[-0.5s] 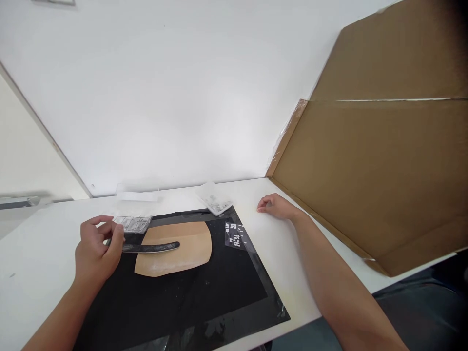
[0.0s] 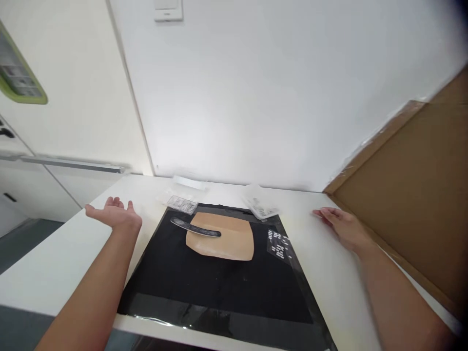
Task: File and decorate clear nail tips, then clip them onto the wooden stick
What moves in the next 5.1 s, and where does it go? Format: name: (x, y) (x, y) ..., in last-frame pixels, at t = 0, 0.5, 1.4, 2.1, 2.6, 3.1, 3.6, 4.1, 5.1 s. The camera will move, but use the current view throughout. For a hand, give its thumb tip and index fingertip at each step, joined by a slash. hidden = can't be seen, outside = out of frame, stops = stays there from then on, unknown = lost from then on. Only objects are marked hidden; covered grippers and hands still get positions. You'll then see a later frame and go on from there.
black nail file: (195, 229) (195, 229) (195, 229) (195, 229) (195, 229) (195, 229) (195, 229) (181, 220) (214, 235)
wooden stick with metal nail holders: hidden (4, 283) (4, 283) (56, 268) (109, 246) (256, 294) (248, 291) stops
left hand: (88, 206)/(113, 194) (91, 208)/(115, 196) (147, 206)/(151, 189) (79, 269)/(59, 268) (111, 259)/(107, 255) (249, 305)/(244, 285) (243, 291)/(234, 270) (219, 234)/(219, 232) (215, 238)/(220, 233)
right hand: (317, 209)/(318, 212) (329, 212)/(329, 209) (315, 212)/(317, 211) (308, 213)/(311, 214) unknown

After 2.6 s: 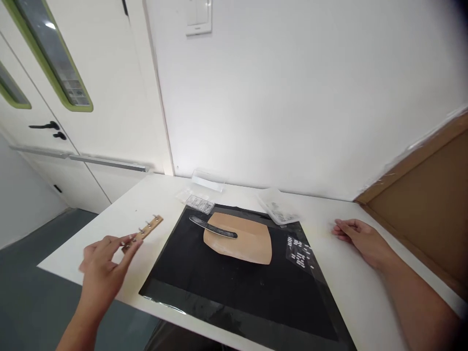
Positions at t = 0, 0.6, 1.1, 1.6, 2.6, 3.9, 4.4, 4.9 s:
black nail file: (213, 229) (213, 229) (213, 229) (200, 218) (231, 236) (234, 228) (238, 232) (235, 233)
wooden stick with metal nail holders: (143, 233) (275, 299) (266, 295) stops
left hand: (141, 245)/(138, 242) (268, 308)/(262, 288) (262, 293)/(253, 272) (237, 235)/(237, 233) (233, 238)/(238, 234) (241, 227)/(245, 226) (245, 232)/(252, 229) (243, 230)/(252, 234)

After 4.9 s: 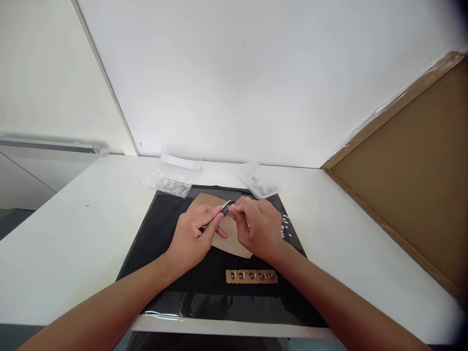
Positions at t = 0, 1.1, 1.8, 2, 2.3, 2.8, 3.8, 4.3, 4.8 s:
black nail file: (216, 217) (223, 210) (226, 211) (226, 209) (198, 197) (193, 197) (204, 209) (202, 208) (200, 204)
clear nail tip: (229, 210) (233, 209) (232, 210) (232, 206) (242, 201) (244, 198) (234, 219) (238, 226) (236, 230)
left hand: (224, 215)/(234, 218) (221, 219)/(235, 207) (223, 219)/(238, 209) (222, 214)/(234, 203) (203, 196)/(205, 180) (203, 198)/(216, 190) (226, 219)/(238, 215) (234, 229)/(239, 222) (237, 233)/(231, 223)
right hand: (233, 209)/(238, 217) (234, 209)/(238, 218) (236, 209)/(241, 219) (236, 207)/(239, 214) (245, 201)/(247, 204) (246, 200)/(249, 198) (236, 222)/(247, 229) (232, 232)/(250, 236) (229, 240)/(239, 224)

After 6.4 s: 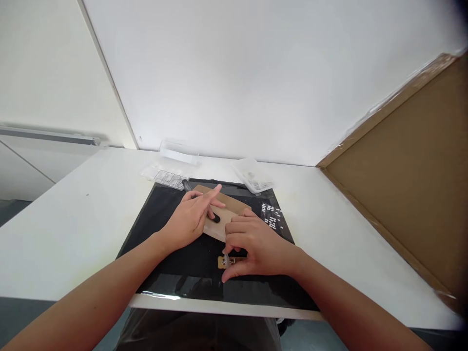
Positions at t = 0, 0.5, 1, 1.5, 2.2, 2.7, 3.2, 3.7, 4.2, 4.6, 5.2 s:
black nail file: (209, 213) (201, 201) (200, 201) (199, 200) (200, 201) (206, 208) (202, 206) (202, 207) (203, 206) (202, 206) (199, 199)
clear nail tip: hidden hidden hidden hidden hidden hidden hidden hidden hidden (251, 183) (231, 205)
left hand: (205, 208)/(223, 186) (212, 214)/(226, 206) (213, 216)/(225, 207) (213, 217)/(224, 209) (213, 215)/(222, 206) (204, 201)/(210, 183) (208, 209)/(209, 186) (208, 210)/(212, 189) (206, 208)/(214, 201) (214, 214)/(225, 208) (222, 220)/(231, 208)
right hand: (224, 280)/(232, 255) (222, 277)/(230, 253) (221, 281)/(230, 256) (221, 282)/(229, 254) (235, 223)/(240, 226) (275, 182)/(267, 174) (269, 183)/(263, 180) (268, 188)/(263, 185) (270, 171)/(265, 169) (258, 174)/(259, 174) (236, 200)/(239, 201)

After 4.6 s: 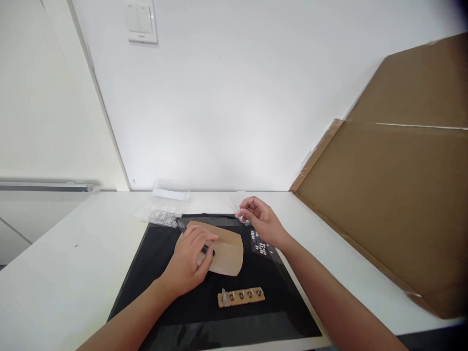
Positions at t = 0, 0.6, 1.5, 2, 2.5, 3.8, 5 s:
black nail file: (199, 242) (195, 235) (196, 234) (207, 245) (201, 245) (205, 236) (209, 238)
clear nail tip: (238, 214) (224, 237) (219, 242) (217, 237) (217, 239) (220, 232) (215, 236)
left hand: (210, 248)/(219, 241) (218, 252)/(224, 240) (213, 246)/(220, 242) (212, 242)/(215, 242) (204, 244)/(209, 240) (204, 239)/(204, 240) (213, 241)/(221, 238)
right hand: (242, 207)/(242, 207) (227, 232)/(230, 232) (221, 243)/(224, 237) (221, 238)/(220, 242) (220, 242)/(220, 243) (223, 233)/(222, 235) (222, 231)/(222, 237)

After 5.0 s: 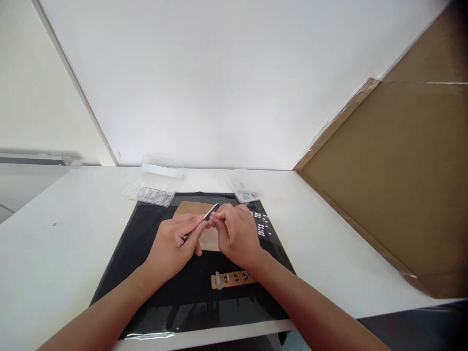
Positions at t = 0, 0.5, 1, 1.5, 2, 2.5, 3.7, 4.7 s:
black nail file: (203, 221) (202, 220) (199, 220) (199, 222) (198, 222) (201, 218) (203, 215) (189, 213)
clear nail tip: (210, 218) (214, 208) (214, 208) (213, 210) (212, 211) (214, 208) (215, 205) (216, 205)
left hand: (207, 225)/(216, 221) (207, 225)/(215, 226) (205, 222)/(212, 227) (206, 222)/(212, 231) (204, 221)/(210, 231) (204, 221)/(211, 229) (204, 221)/(213, 219) (191, 216)/(200, 207)
right hand: (218, 213)/(217, 220) (219, 213)/(218, 219) (218, 211)/(219, 219) (218, 212)/(218, 220) (218, 210)/(219, 218) (217, 208)/(219, 217) (218, 206)/(219, 215) (219, 204)/(221, 207)

